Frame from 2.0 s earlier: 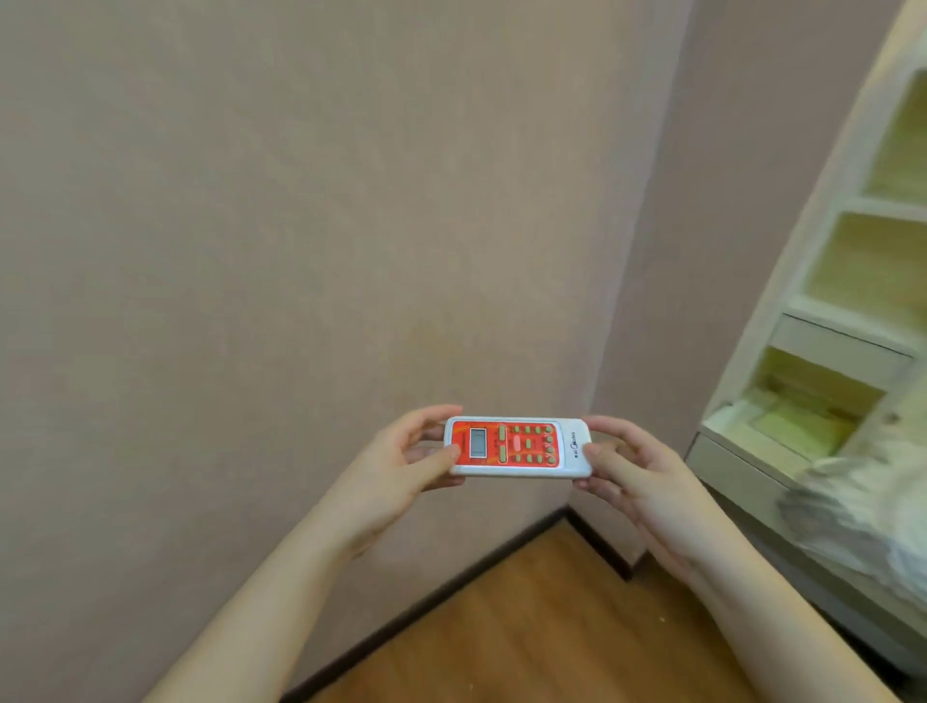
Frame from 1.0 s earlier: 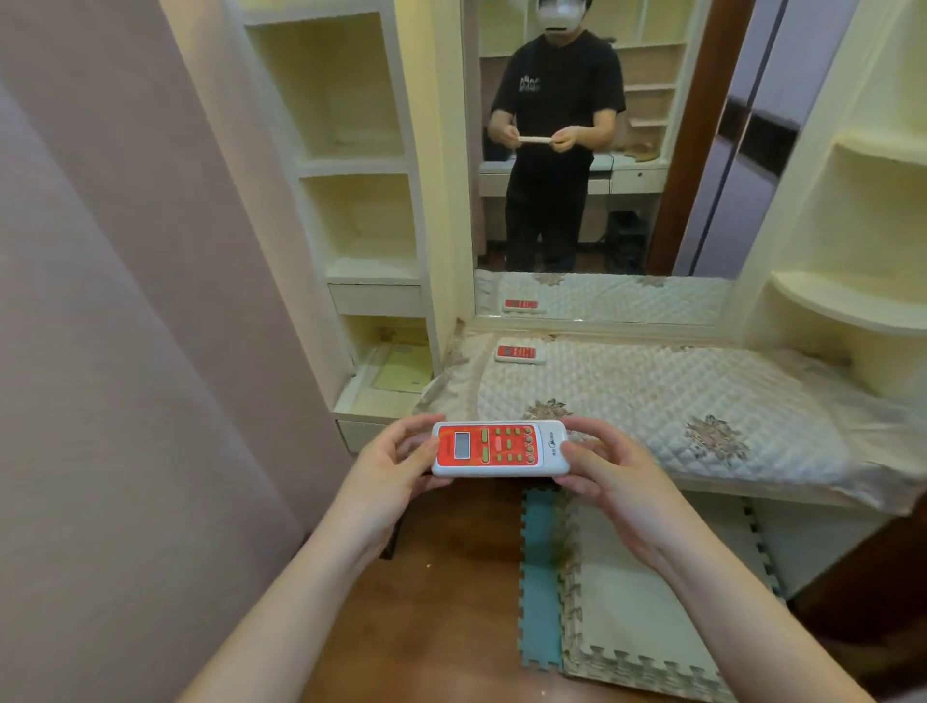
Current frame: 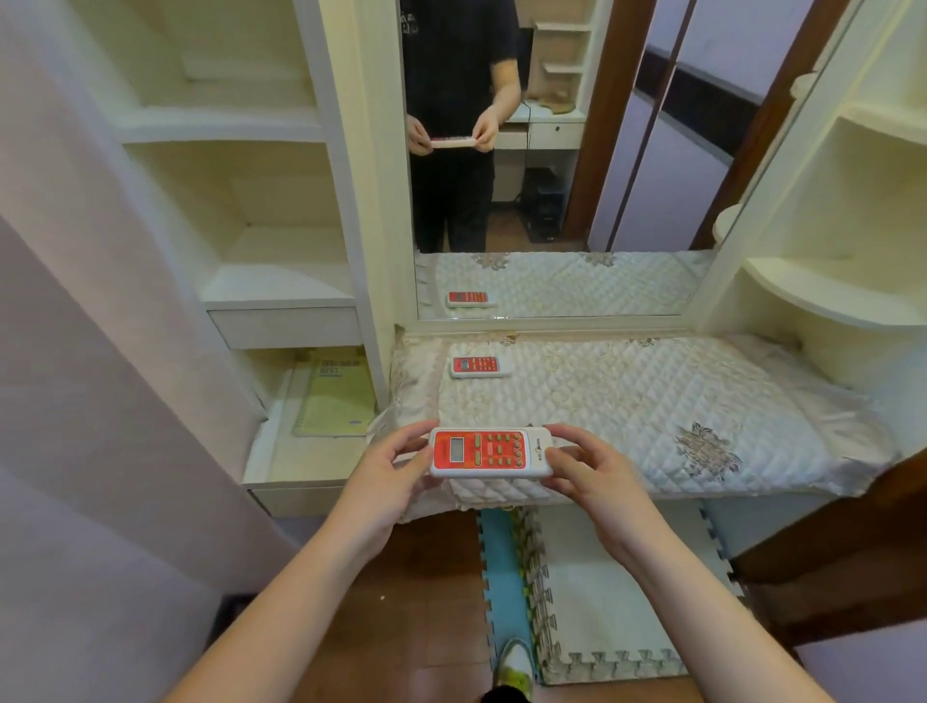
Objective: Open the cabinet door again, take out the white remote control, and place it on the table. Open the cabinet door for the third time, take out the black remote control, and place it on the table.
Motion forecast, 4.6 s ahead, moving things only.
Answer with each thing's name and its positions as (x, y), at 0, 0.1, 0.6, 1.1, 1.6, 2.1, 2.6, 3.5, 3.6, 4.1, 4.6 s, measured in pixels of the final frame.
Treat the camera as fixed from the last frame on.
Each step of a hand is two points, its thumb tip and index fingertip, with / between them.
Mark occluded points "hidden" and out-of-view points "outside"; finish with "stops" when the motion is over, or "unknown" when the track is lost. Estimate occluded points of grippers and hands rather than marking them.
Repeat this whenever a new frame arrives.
white remote control with red face: (491, 451) (500, 433) (510, 398) (485, 411) stops
left hand: (438, 440)/(442, 418) (450, 425)/(453, 407) (471, 399)/(468, 387) (452, 418)/(452, 411) (452, 410)/(456, 412) (454, 405)/(453, 408) (453, 404)/(450, 406) (449, 400)/(441, 383) (451, 398)/(441, 378) (458, 437)/(433, 405) (355, 536)/(307, 512)
right hand: (549, 451)/(541, 429) (553, 434)/(543, 414) (551, 394)/(542, 382) (523, 407)/(517, 399) (523, 416)/(510, 409) (526, 415)/(520, 406) (524, 411)/(519, 404) (496, 403)/(500, 394) (493, 409)/(496, 395) (490, 423)/(481, 395) (387, 502)/(365, 464)

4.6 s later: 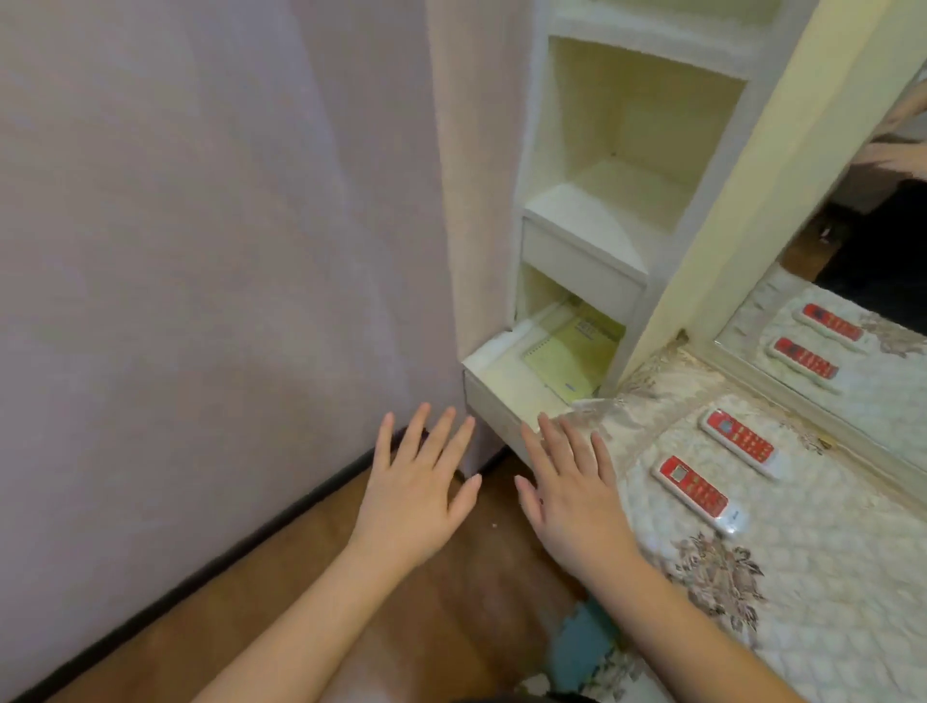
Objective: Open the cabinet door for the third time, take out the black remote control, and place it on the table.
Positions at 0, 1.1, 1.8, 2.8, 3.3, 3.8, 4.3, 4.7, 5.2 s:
left hand: (475, 477)/(462, 426) outside unknown
right hand: (521, 477)/(532, 431) outside outside unknown

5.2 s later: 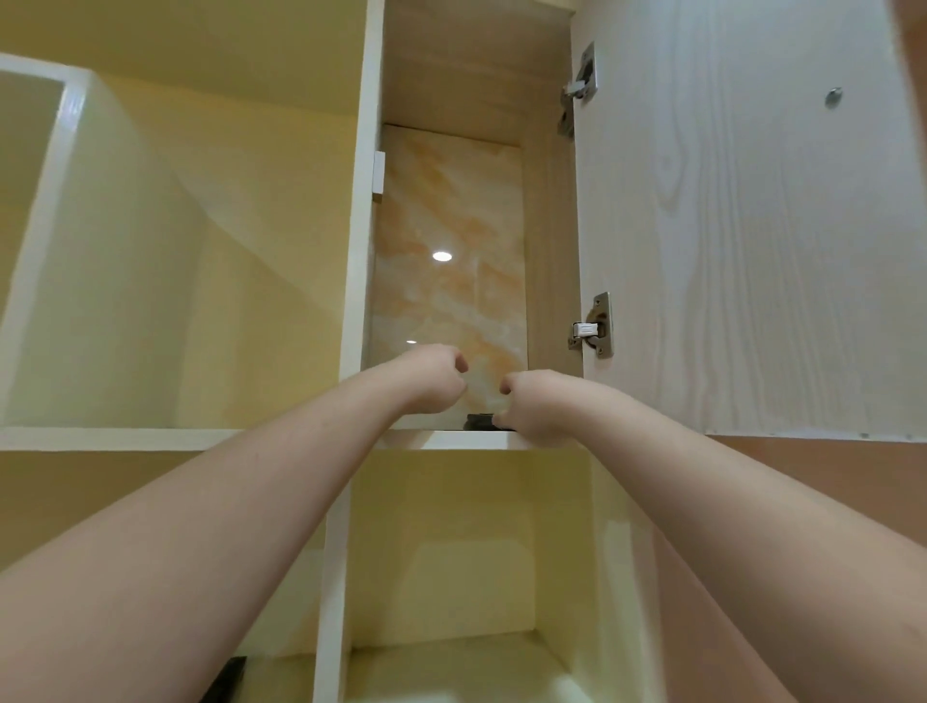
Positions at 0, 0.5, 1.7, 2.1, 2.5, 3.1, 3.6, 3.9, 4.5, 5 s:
black remote control: (492, 422) (480, 422) (495, 416) (521, 441) outside hidden hidden hidden hidden hidden
left hand: (453, 375)/(462, 364) (430, 393)/(452, 380) (447, 361)/(461, 385) (433, 379)/(455, 380) (368, 545)/(406, 546) outside unknown
right hand: (498, 413)/(511, 399) (505, 412)/(525, 425) (514, 414)/(536, 386) (542, 454)/(557, 405) outside/(552, 623) unknown

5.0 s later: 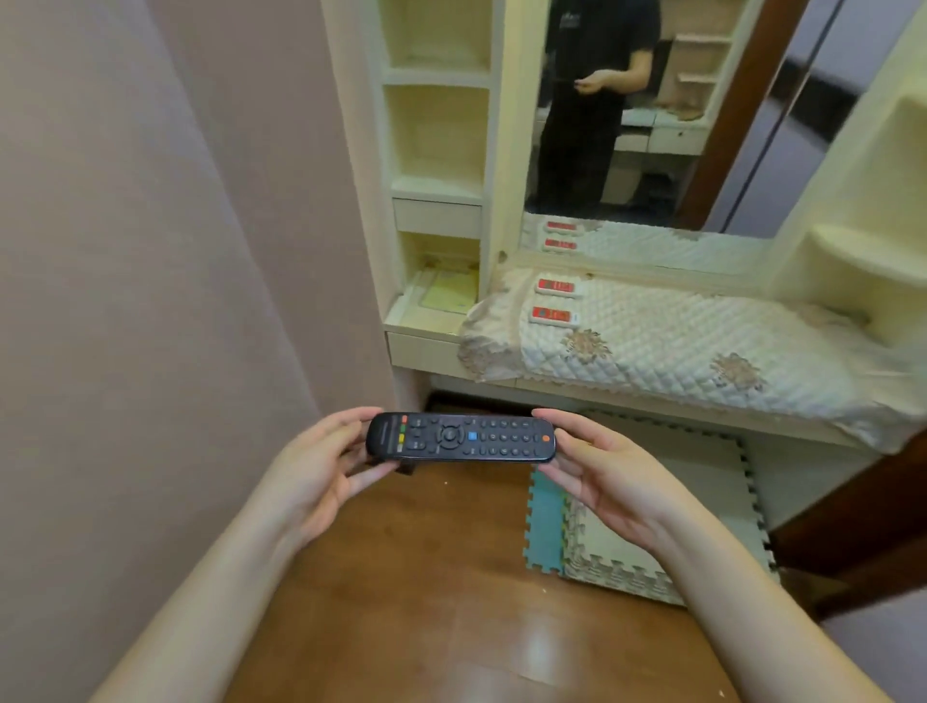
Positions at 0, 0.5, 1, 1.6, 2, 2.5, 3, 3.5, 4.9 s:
black remote control: (462, 438) (616, 367) (568, 308) (567, 275) (603, 269) (618, 274) (611, 295) (606, 305) (604, 300)
left hand: (366, 430)/(385, 417) (537, 350)/(547, 345) (510, 298)/(517, 294) (522, 262)/(531, 262) (564, 251)/(570, 254) (600, 243)/(604, 247) (607, 269)/(610, 277) (597, 279)/(603, 288) (588, 267)/(586, 271)
right hand: (552, 436)/(532, 416) (696, 372)/(679, 356) (628, 312)/(617, 305) (618, 280)/(609, 275) (644, 280)/(638, 275) (640, 299)/(638, 296) (617, 320)/(618, 319) (614, 333)/(615, 332) (614, 293)/(614, 301)

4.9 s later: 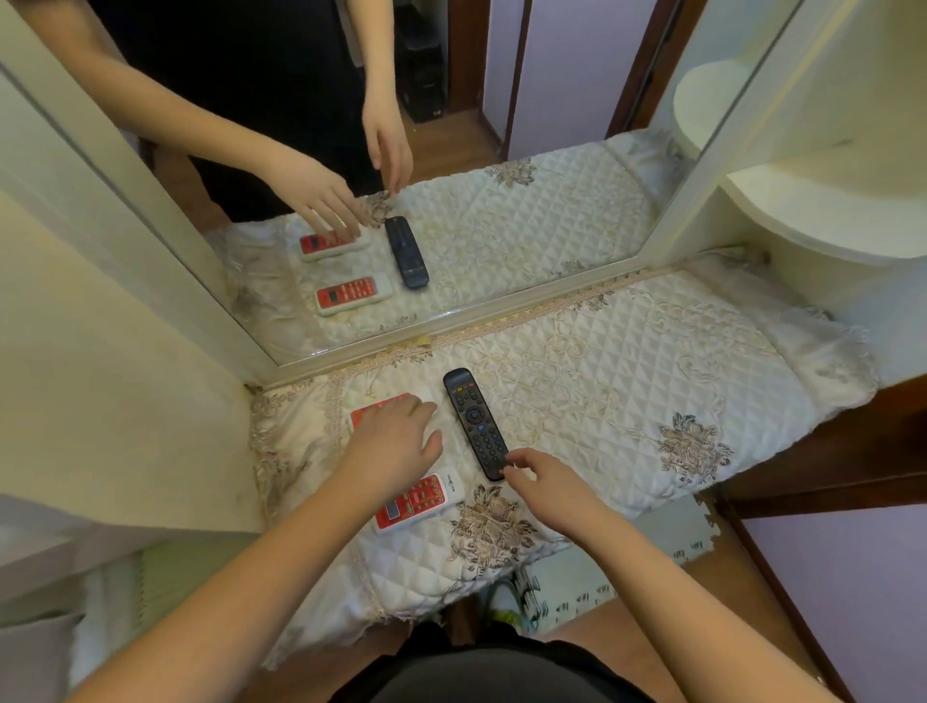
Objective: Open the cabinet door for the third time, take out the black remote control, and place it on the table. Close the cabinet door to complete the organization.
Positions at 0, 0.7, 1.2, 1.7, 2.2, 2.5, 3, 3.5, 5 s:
left hand: (438, 429)/(429, 407) (402, 493)/(384, 439) (389, 553)/(344, 517) outside outside unknown
right hand: (506, 464)/(505, 452) (457, 488)/(462, 438) (455, 503)/(445, 459) (329, 689)/(297, 635) outside unknown

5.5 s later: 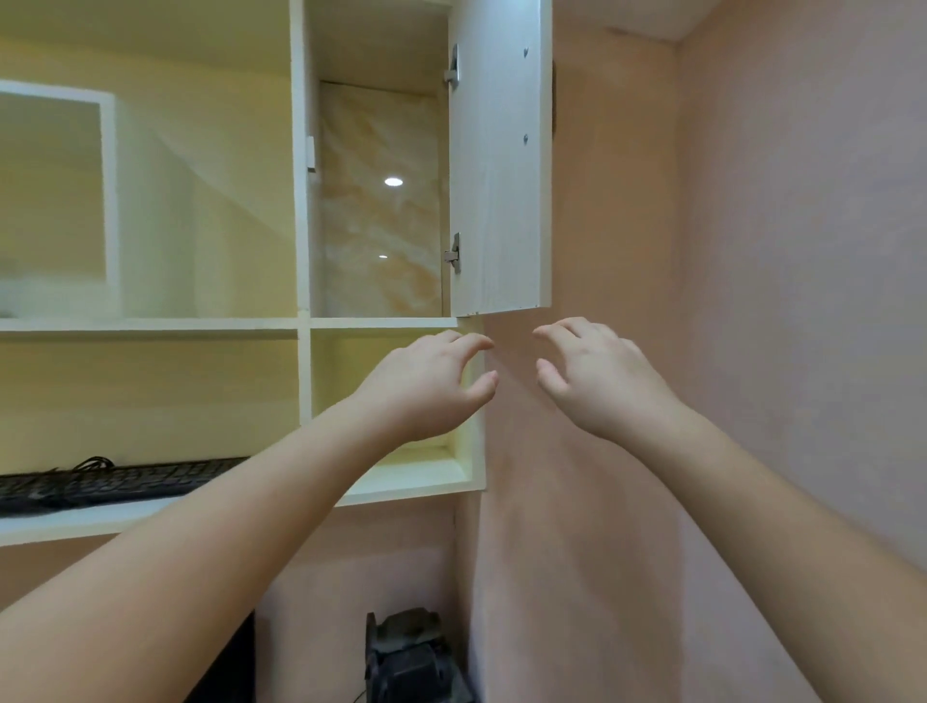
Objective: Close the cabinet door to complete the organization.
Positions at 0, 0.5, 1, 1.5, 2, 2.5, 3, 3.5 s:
cream cabinet door with metal handle: (501, 148) (465, 145) (461, 154) (428, 159) (404, 174) (388, 185) stops
left hand: (497, 367)/(494, 333) (447, 332)/(453, 303) (469, 282)/(473, 254) (446, 243)/(429, 212) (376, 260)/(380, 235) (342, 263)/(340, 237) (329, 261)/(276, 205) (327, 274)/(289, 216)
right hand: (540, 354)/(536, 322) (532, 267)/(545, 279) (518, 224)/(498, 219) (453, 178)/(452, 149) (369, 118)/(383, 77) (331, 169)/(353, 116) (332, 216)/(349, 160) (335, 242)/(343, 182)

